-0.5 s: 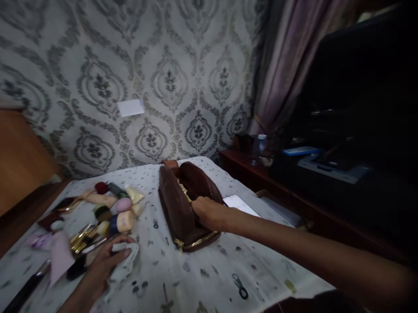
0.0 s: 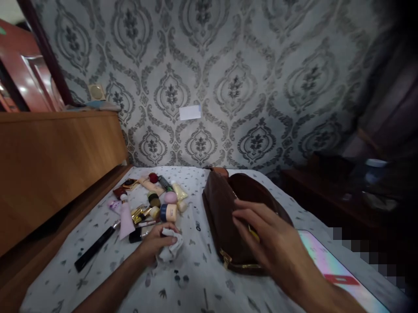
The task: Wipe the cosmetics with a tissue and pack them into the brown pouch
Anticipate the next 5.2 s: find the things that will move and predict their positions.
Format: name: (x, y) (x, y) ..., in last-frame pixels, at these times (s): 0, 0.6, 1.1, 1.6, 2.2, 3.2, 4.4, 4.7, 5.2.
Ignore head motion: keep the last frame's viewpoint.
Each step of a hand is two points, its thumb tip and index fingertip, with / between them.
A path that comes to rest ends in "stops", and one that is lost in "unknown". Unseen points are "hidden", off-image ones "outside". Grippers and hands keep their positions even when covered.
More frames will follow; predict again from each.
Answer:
white tissue: (171, 245) (145, 218) (129, 169) (140, 175) (160, 186) (172, 232) stops
round powder jar with pink lid: hidden hidden hidden hidden (168, 188) (185, 235) (183, 235) (181, 240) (181, 243)
left hand: (180, 240)/(177, 235) (154, 208)/(153, 204) (135, 165)/(133, 165) (153, 171)/(152, 169) (167, 196)/(167, 177) (174, 236)/(179, 221) (173, 229)/(174, 221) (174, 232)/(176, 230) (171, 232)/(178, 230)
right hand: (237, 220)/(229, 221) (158, 243)/(162, 249) (160, 247)/(163, 254) (187, 178)/(185, 171) (178, 221)/(174, 213) (183, 242)/(188, 218) (181, 248)/(185, 220) (178, 256)/(181, 228) (178, 261)/(179, 226)

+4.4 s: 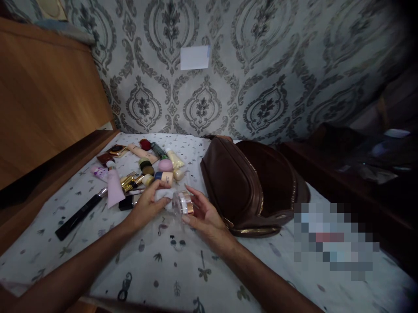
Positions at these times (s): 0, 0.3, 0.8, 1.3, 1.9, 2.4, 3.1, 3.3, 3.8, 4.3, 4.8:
white tissue: (163, 197) (165, 197) (166, 199) (168, 200) (174, 199) (172, 199) (175, 199) (177, 201) (177, 202) (174, 203) (168, 198)
round powder jar with pink lid: (184, 203) (181, 208) (181, 211) (179, 212) (180, 214) (180, 208) (184, 205) (186, 203) (191, 196) (195, 198) (190, 212)
left hand: (171, 197)/(171, 188) (173, 200)/(174, 198) (169, 199)/(176, 197) (169, 200)/(179, 198) (167, 203)/(182, 200) (165, 202)/(179, 199) (167, 205)/(183, 202) (169, 208)/(186, 204) (169, 209)/(188, 208) (164, 206)/(177, 211) (162, 200)/(173, 203)
right hand: (183, 217)/(185, 188) (178, 224)/(181, 196) (178, 230)/(178, 193) (176, 232)/(179, 198) (176, 234)/(181, 194) (178, 223)/(182, 193) (179, 220)/(184, 191) (179, 215)/(187, 191) (191, 202)/(187, 196) (206, 191)/(192, 197) (202, 197)/(189, 211)

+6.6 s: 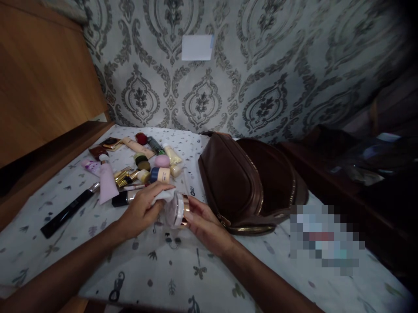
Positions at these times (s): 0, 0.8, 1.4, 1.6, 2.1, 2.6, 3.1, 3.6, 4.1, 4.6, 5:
white tissue: (165, 198) (167, 200) (164, 205) (163, 197) (172, 202) (168, 198) (169, 196) (167, 194) (162, 198) (164, 203) (165, 208)
round powder jar with pink lid: (178, 210) (181, 202) (184, 201) (183, 202) (184, 203) (180, 208) (186, 197) (180, 198) (181, 202) (185, 197) (191, 196)
left hand: (162, 199)/(177, 189) (175, 201)/(181, 199) (175, 206)/(181, 205) (170, 198)/(177, 191) (164, 209)/(183, 190) (161, 203)/(181, 185) (163, 204)/(180, 183) (178, 212)/(175, 180) (178, 213)/(177, 182) (172, 193)/(179, 185) (173, 199)/(173, 197)
right hand: (183, 211)/(175, 199) (175, 219)/(187, 186) (180, 215)/(187, 180) (179, 217)/(185, 182) (177, 212)/(185, 186) (186, 200)/(181, 198) (188, 198)/(183, 193) (192, 195)/(176, 193) (196, 196)/(185, 195) (195, 197)/(184, 192) (195, 195)/(191, 190)

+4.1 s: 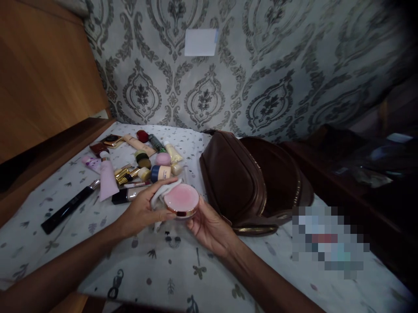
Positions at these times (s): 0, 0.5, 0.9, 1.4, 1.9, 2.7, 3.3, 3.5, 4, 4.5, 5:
white tissue: (162, 197) (164, 202) (166, 206) (172, 207) (165, 195) (168, 204) (168, 196) (176, 207) (166, 190) (161, 189) (167, 199)
round powder jar with pink lid: (182, 201) (186, 196) (192, 195) (194, 199) (180, 214) (186, 198) (188, 199) (190, 201) (178, 210) (182, 205) (183, 208)
left hand: (178, 212)/(178, 180) (173, 192)/(180, 184) (174, 197)/(174, 196) (177, 206)/(174, 211) (173, 196)/(170, 202) (166, 204)/(175, 210) (168, 197)/(169, 202) (175, 209)/(175, 213) (170, 194)/(161, 206) (169, 191)/(169, 193) (167, 200)/(172, 199)
right hand: (197, 195)/(186, 193) (197, 196)/(185, 191) (196, 194)/(192, 189) (179, 211)/(196, 190) (171, 229)/(175, 199) (185, 206)/(185, 189) (183, 210)/(189, 187) (178, 216)/(188, 187) (170, 231)/(180, 189) (179, 214)/(179, 194) (185, 207)/(176, 192)

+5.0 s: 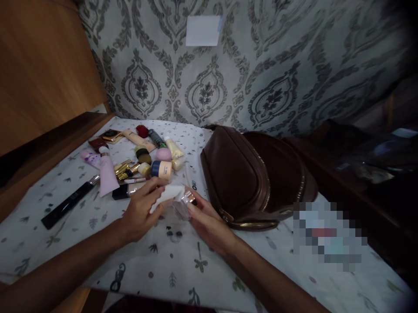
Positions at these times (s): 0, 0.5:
white tissue: (168, 195) (166, 187)
right hand: (187, 203)/(178, 187) (184, 217)/(185, 185)

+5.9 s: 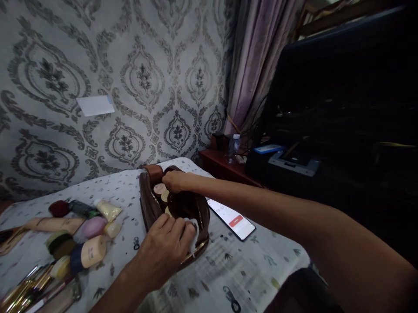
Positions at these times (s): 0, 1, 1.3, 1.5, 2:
left hand: (184, 231)/(190, 230) (185, 230)/(191, 230) (186, 230)/(191, 228) (186, 229)/(190, 229) (186, 240)/(192, 241)
right hand: (172, 188)/(169, 188) (171, 200)/(168, 193) (166, 205)/(165, 197) (166, 205)/(166, 198) (160, 190)/(166, 187)

